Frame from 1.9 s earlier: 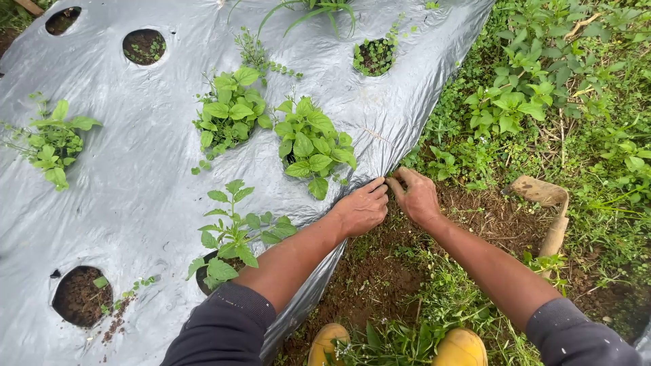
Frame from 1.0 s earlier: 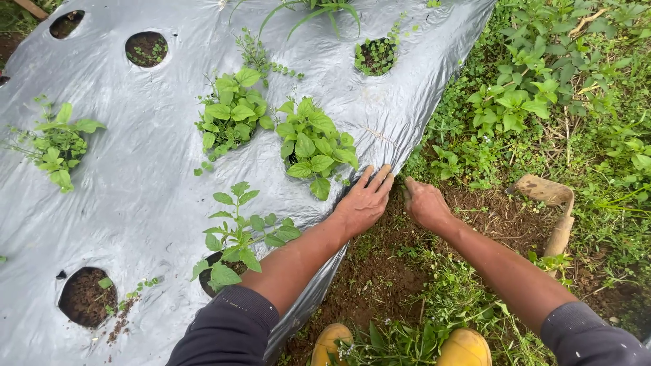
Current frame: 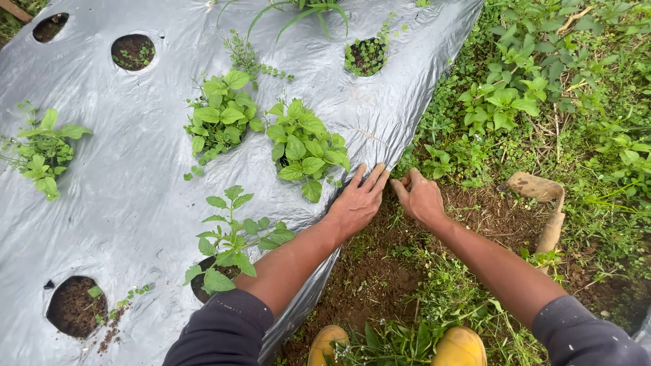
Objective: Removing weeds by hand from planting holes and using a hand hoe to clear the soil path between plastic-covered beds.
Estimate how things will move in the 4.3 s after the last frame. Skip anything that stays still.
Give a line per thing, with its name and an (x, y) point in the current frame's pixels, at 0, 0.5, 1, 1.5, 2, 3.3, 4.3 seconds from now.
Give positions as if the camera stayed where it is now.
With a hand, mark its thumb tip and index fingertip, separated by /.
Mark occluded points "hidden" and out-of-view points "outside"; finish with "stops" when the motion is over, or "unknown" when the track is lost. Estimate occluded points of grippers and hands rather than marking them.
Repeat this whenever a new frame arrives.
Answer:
left hand: (371, 206)/(379, 188) (370, 207)/(378, 192) (374, 208)/(383, 193) (373, 207)/(381, 194) (375, 206)/(381, 193) (375, 208)/(383, 195) (382, 215)/(388, 200)
right hand: (395, 187)/(403, 189) (409, 177)/(405, 178) (395, 173)/(405, 165) (402, 206)/(416, 200) (395, 180)/(398, 178) (392, 189)/(396, 181) (404, 197)/(407, 193)

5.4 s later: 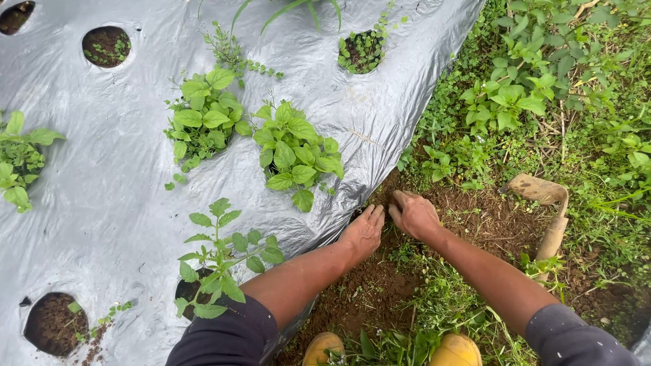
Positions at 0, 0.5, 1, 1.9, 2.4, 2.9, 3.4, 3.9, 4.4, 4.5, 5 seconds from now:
left hand: (370, 242)/(377, 227) (380, 231)/(390, 213) (381, 230)/(391, 214) (384, 228)/(391, 218) (383, 228)/(392, 217) stops
right hand: (389, 207)/(393, 203) (406, 189)/(417, 174) (410, 215)/(415, 215) (416, 195)/(424, 186) (418, 216)/(417, 210) (403, 218)/(405, 213) (438, 188)/(429, 174) (422, 189)/(423, 173) (414, 185)/(422, 175) (409, 178)/(419, 166) (412, 180)/(418, 170)

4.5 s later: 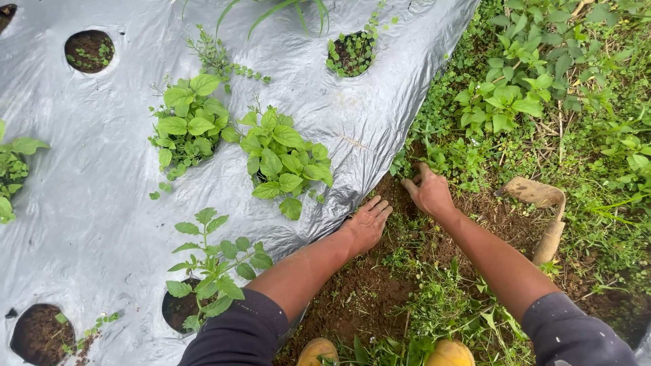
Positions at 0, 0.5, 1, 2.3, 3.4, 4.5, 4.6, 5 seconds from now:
left hand: (376, 232)/(388, 217) (377, 231)/(388, 217) (378, 229)/(391, 216) (373, 221)/(381, 205) (374, 220)/(383, 204) (359, 238)/(367, 225) (352, 244)/(360, 230) (340, 257)/(345, 238)
right hand: (403, 181)/(413, 169) (405, 183)/(412, 173) (409, 180)/(408, 178) (394, 174)/(402, 166) (400, 168)/(400, 163) (389, 218)/(394, 211) (389, 225)/(396, 218) (374, 199)/(374, 189)

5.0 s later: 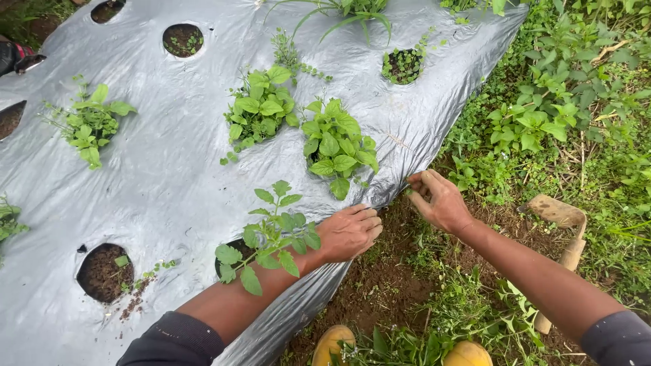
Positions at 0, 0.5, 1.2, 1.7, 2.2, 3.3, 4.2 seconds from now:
left hand: (375, 243)/(379, 228) (345, 199)/(340, 180) (342, 195)/(339, 177) (337, 191)/(325, 176) (335, 187)/(325, 178) (331, 184)/(322, 176) (330, 184)/(320, 177)
right hand: (410, 194)/(411, 185) (346, 174)/(350, 161) (361, 153)/(365, 168) (349, 169)/(350, 169) (343, 157)/(352, 162) (337, 161)/(347, 156) (334, 164)/(346, 163)

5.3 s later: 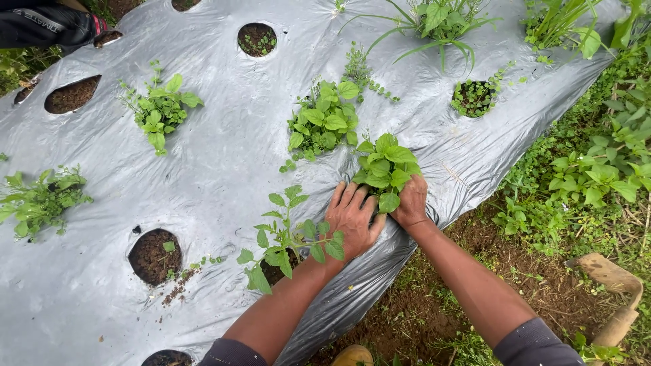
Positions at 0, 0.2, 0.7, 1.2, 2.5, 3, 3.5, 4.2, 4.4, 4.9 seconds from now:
broad-leaved weed clump: (387, 169) (392, 168) (415, 162) (379, 184) (427, 221) (421, 299) (432, 319) stops
left hand: (382, 215)/(374, 201) (382, 213)/(376, 200) (381, 211)/(375, 200) (380, 213)/(373, 200) (386, 217)/(381, 214) (393, 249)/(390, 228) (304, 295)/(303, 293) (325, 176)/(321, 156) stops
right hand: (385, 184)/(391, 174) (387, 185)/(392, 175) (395, 189)/(399, 181) (393, 183)/(397, 177) (415, 236)/(416, 231) (441, 331)/(428, 307) (383, 221)/(380, 221) (349, 223)/(357, 205) (345, 170)/(348, 169) (338, 141)/(348, 144)

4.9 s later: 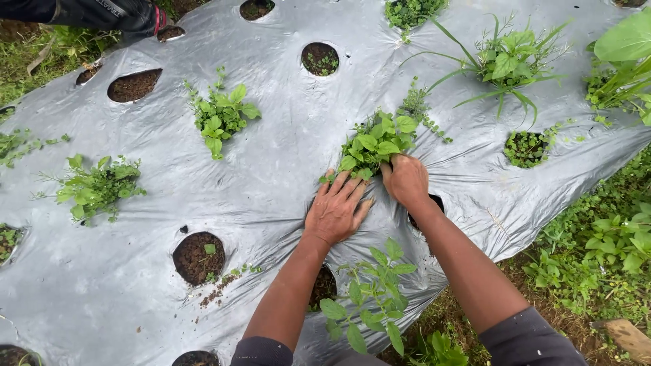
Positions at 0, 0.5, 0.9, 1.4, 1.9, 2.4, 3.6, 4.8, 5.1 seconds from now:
mixed leafy weed clump: (378, 142) (377, 145) (374, 145) (376, 146) (365, 146) (365, 148) (364, 153) stops
right hand: (383, 169)/(391, 173) (386, 171)/(400, 168) (392, 178)/(387, 155) (400, 161)/(397, 167) (387, 167)/(383, 150) (381, 160)/(382, 147) (370, 176)/(375, 166) (376, 182)/(379, 176) (375, 178)/(378, 177)

